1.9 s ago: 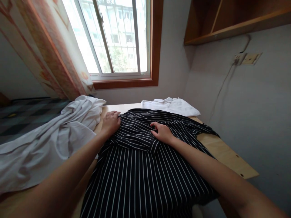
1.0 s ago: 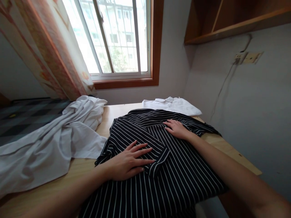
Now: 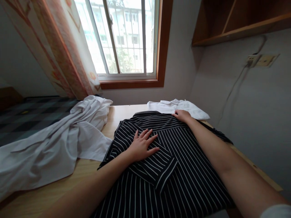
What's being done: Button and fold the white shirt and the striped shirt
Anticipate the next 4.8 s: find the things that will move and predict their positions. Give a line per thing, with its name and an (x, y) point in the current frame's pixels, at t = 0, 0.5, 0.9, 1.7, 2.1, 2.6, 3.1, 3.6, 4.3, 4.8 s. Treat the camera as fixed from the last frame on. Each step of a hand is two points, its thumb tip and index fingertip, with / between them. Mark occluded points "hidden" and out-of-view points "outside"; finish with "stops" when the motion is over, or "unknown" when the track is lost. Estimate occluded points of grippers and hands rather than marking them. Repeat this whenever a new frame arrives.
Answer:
black striped shirt: (157, 163) (157, 165) (157, 166) (156, 169) (155, 169) (156, 171) (152, 173) (154, 169) (154, 168) (155, 164)
left hand: (160, 149)/(158, 135) (160, 149)/(158, 136) (159, 148)/(158, 135) (159, 148)/(157, 136) (157, 146)/(155, 135) (157, 146)/(155, 135) (148, 128)/(146, 146) (151, 141)/(144, 148) (124, 125)/(118, 125) (128, 125)/(123, 127)
right hand: (172, 115)/(175, 116) (194, 117)/(193, 116) (213, 132)/(210, 130) (171, 128)/(168, 126) (187, 146)/(177, 141) (187, 157)/(183, 159) (157, 168)/(151, 164) (180, 125)/(182, 123) (176, 126)/(178, 128) (174, 121)/(176, 122)

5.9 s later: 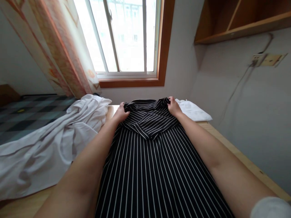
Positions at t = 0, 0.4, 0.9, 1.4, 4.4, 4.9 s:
black striped shirt: (152, 154) (155, 158) (155, 159) (155, 161) (153, 163) (152, 161)
left hand: (129, 112)/(125, 103) (133, 129)/(133, 121) (134, 127)/(134, 122) (138, 148)/(136, 136) (116, 138)/(118, 139) unknown
right hand: (170, 104)/(169, 97) (162, 126)/(160, 120) (162, 126)/(161, 122) (170, 144)/(168, 135) (168, 137)/(167, 130) (168, 137)/(166, 130)

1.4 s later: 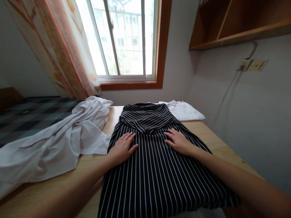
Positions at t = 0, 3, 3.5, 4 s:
left hand: (137, 143)/(135, 133) (118, 133)/(120, 135) unknown

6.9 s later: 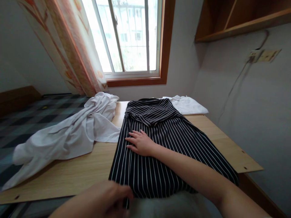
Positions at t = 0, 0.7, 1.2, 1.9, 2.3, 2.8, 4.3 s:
right hand: (126, 147)/(125, 139) (125, 151)/(125, 139) (172, 122)/(170, 116) (198, 131)/(200, 133) (200, 140)/(203, 143) (209, 162)/(210, 160) (175, 121)/(175, 116)

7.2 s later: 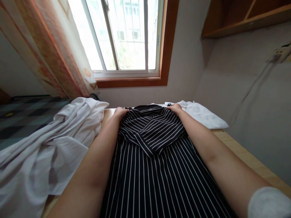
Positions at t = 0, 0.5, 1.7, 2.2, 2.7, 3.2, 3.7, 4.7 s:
black striped shirt: (155, 162) (153, 153) (161, 184) (163, 185) (162, 181) (163, 189) (166, 196) (164, 197)
right hand: (166, 107)/(168, 107) (176, 79)/(176, 78) (221, 177)/(206, 165) (219, 181)/(211, 172) (188, 160)/(189, 162) (236, 216)/(216, 209) outside/(230, 213) (195, 162)/(181, 156)

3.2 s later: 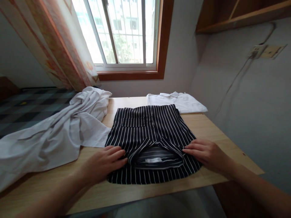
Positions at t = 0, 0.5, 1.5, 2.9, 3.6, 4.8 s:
left hand: (117, 160)/(126, 161) (119, 159)/(124, 160) (124, 161)/(128, 163) (128, 119)/(125, 113) (131, 128)/(134, 124) (126, 148)/(130, 140)
right hand: (192, 152)/(182, 151) (197, 150)/(189, 150) (176, 131)/(167, 128) (162, 112)/(165, 109) (166, 112)/(169, 109) (166, 112)/(170, 109)

